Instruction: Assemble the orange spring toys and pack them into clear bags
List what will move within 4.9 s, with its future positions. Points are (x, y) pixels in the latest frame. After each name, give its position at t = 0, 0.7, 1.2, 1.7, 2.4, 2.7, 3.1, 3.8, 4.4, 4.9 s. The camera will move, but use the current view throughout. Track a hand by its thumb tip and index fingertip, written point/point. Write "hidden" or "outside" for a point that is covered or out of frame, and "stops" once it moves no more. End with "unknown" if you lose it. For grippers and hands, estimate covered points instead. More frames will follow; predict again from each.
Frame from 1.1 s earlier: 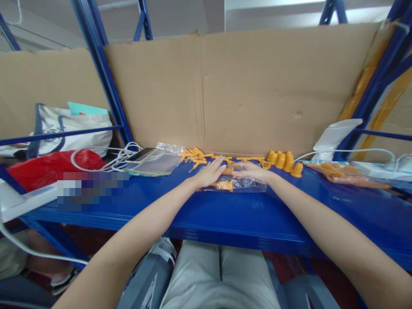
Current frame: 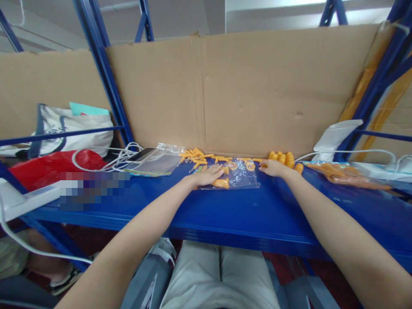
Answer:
orange spring toy launcher: hidden (259, 173) (259, 174) (262, 171) (252, 168) (243, 173) (231, 175) (223, 170) stops
left hand: (225, 169)/(224, 165) (226, 169)/(224, 165) (225, 170)/(225, 165) (225, 170)/(225, 164) (225, 169)/(223, 165) (225, 170)/(223, 165) (222, 165)/(222, 163) (215, 157)/(219, 162) stops

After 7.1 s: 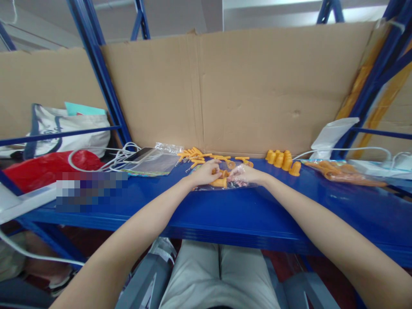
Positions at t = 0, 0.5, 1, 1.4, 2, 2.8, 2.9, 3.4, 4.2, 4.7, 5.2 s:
orange spring toy launcher: (229, 162) (229, 162) (229, 162) (229, 162) (229, 162) (229, 162) (229, 162) (229, 161) (255, 159) (259, 154) (251, 170)
orange spring toy launcher: (247, 162) (247, 162) (247, 162) (247, 162) (247, 162) (247, 162) (247, 162) (247, 162) (268, 168) (265, 165) (265, 165)
left hand: (220, 174)/(217, 176) (222, 177)/(219, 178) (221, 176)/(219, 177) (222, 177)/(220, 177) (226, 181)/(223, 180) (225, 182)/(222, 181) (225, 182)/(221, 182) (225, 181)/(222, 183) (220, 172)/(219, 174) (217, 168)/(219, 170) (215, 164)/(216, 165)
right hand: (226, 179)/(231, 183) (228, 185)/(222, 184) (230, 180)/(226, 178) (233, 174)/(235, 176) (230, 181)/(234, 182) (246, 159)/(246, 160) (246, 153)/(245, 154) (225, 165)/(221, 161) (256, 161)/(256, 154) (254, 156)/(257, 152) (259, 168)/(250, 169)

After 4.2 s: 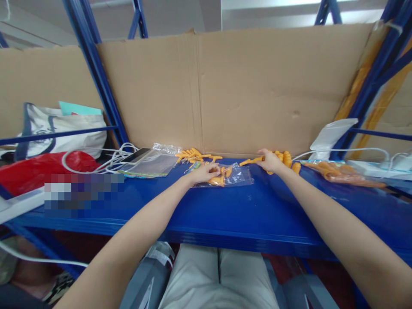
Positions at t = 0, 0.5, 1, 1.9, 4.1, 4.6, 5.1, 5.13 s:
orange spring toy launcher: (255, 160) (259, 155) (251, 171) (226, 175) (221, 174) stops
orange spring toy launcher: (268, 170) (266, 167) (266, 167) (266, 167) (266, 167) (261, 170) (258, 173) (258, 173)
left hand: (219, 173)/(218, 175) (216, 169)/(217, 171) (214, 165)/(215, 166) (219, 167)/(212, 167) (209, 167)/(208, 163) (211, 165)/(210, 162) stops
right hand: (256, 161)/(255, 154) (254, 157)/(256, 153) (258, 169)/(250, 169) (232, 177)/(228, 176) (236, 173)/(240, 177) unknown

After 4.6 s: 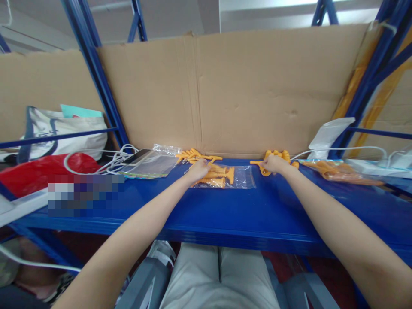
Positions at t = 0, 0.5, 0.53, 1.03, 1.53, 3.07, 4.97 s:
orange spring toy launcher: (258, 169) (256, 172) (256, 172) (246, 173) (243, 174) (230, 178) (225, 180)

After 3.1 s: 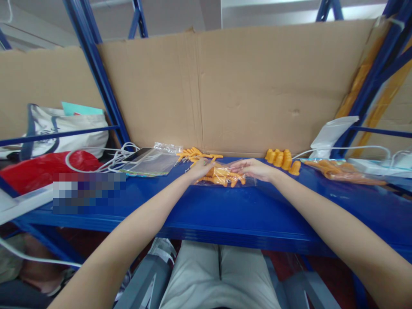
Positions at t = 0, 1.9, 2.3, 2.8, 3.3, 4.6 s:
left hand: (215, 163)/(211, 161) (212, 159)/(210, 162) (220, 168)/(219, 169) (221, 169)/(221, 170) (224, 168)/(225, 170) (213, 164)/(213, 168)
right hand: (235, 174)/(229, 168) (231, 171)/(232, 177) (231, 169)/(231, 175) (231, 169)/(231, 174) (226, 173)/(232, 180) (247, 156)/(253, 166)

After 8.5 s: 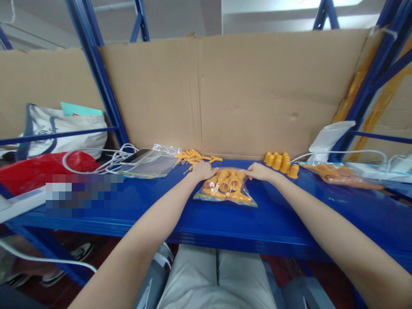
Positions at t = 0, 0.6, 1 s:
left hand: (218, 168)/(209, 171) (226, 171)/(229, 174) (231, 170)/(232, 176)
right hand: (240, 171)/(251, 179) (244, 169)/(234, 173) (247, 170)/(240, 173)

